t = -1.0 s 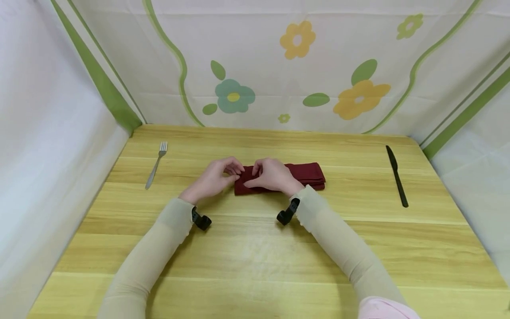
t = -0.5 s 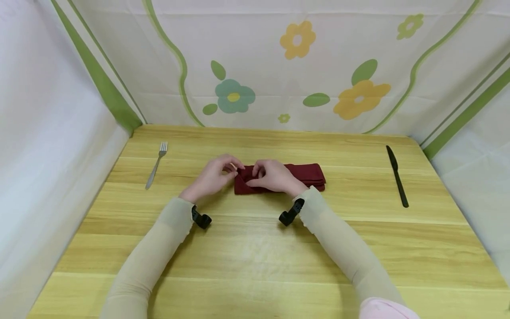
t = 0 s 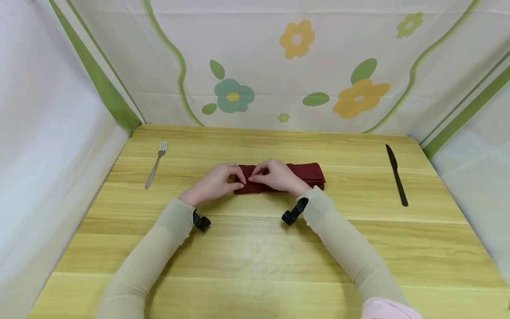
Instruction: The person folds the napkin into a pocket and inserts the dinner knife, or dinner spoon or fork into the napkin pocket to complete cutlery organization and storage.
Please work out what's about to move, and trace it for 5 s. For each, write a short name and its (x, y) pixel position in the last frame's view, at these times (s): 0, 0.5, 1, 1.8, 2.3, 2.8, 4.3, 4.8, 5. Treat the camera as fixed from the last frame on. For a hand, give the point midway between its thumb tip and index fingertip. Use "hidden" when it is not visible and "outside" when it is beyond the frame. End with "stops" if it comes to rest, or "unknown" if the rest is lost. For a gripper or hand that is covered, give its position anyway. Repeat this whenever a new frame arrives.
left hand: (243, 186) (242, 185) (245, 178) (258, 190) (257, 191) (252, 188) (245, 189) (246, 184) (245, 178)
right hand: (250, 180) (251, 178) (257, 181) (312, 185) (318, 188) (314, 187) (321, 189) (326, 183) (328, 177)

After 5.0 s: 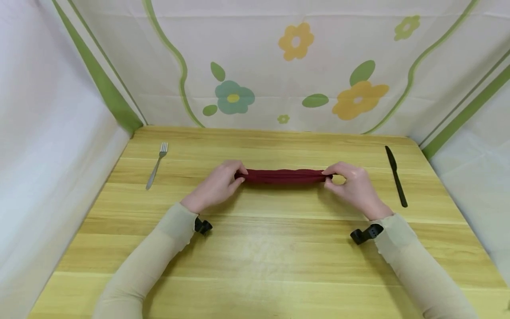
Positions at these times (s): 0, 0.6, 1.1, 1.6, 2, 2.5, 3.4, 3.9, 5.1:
dark red cloth napkin: (284, 176) (281, 171) (277, 184) (273, 189) stops
left hand: (245, 178) (239, 161) (238, 164) (237, 168) (233, 166) (225, 180) (226, 199) (226, 187) (238, 177)
right hand: (327, 177) (328, 166) (321, 170) (311, 174) (308, 170) (315, 176) (305, 183) (307, 180) (306, 179)

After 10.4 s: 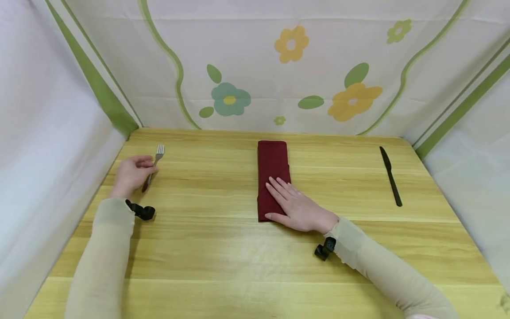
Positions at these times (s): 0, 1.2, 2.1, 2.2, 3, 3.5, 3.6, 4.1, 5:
silver fork: (153, 167) (171, 154) (219, 158) (224, 159) (260, 171) (274, 179) (276, 179) (279, 179) (308, 162)
left hand: (152, 163) (171, 150) (219, 158) (225, 160) (261, 173) (276, 182) (277, 182) (278, 183) (289, 212)

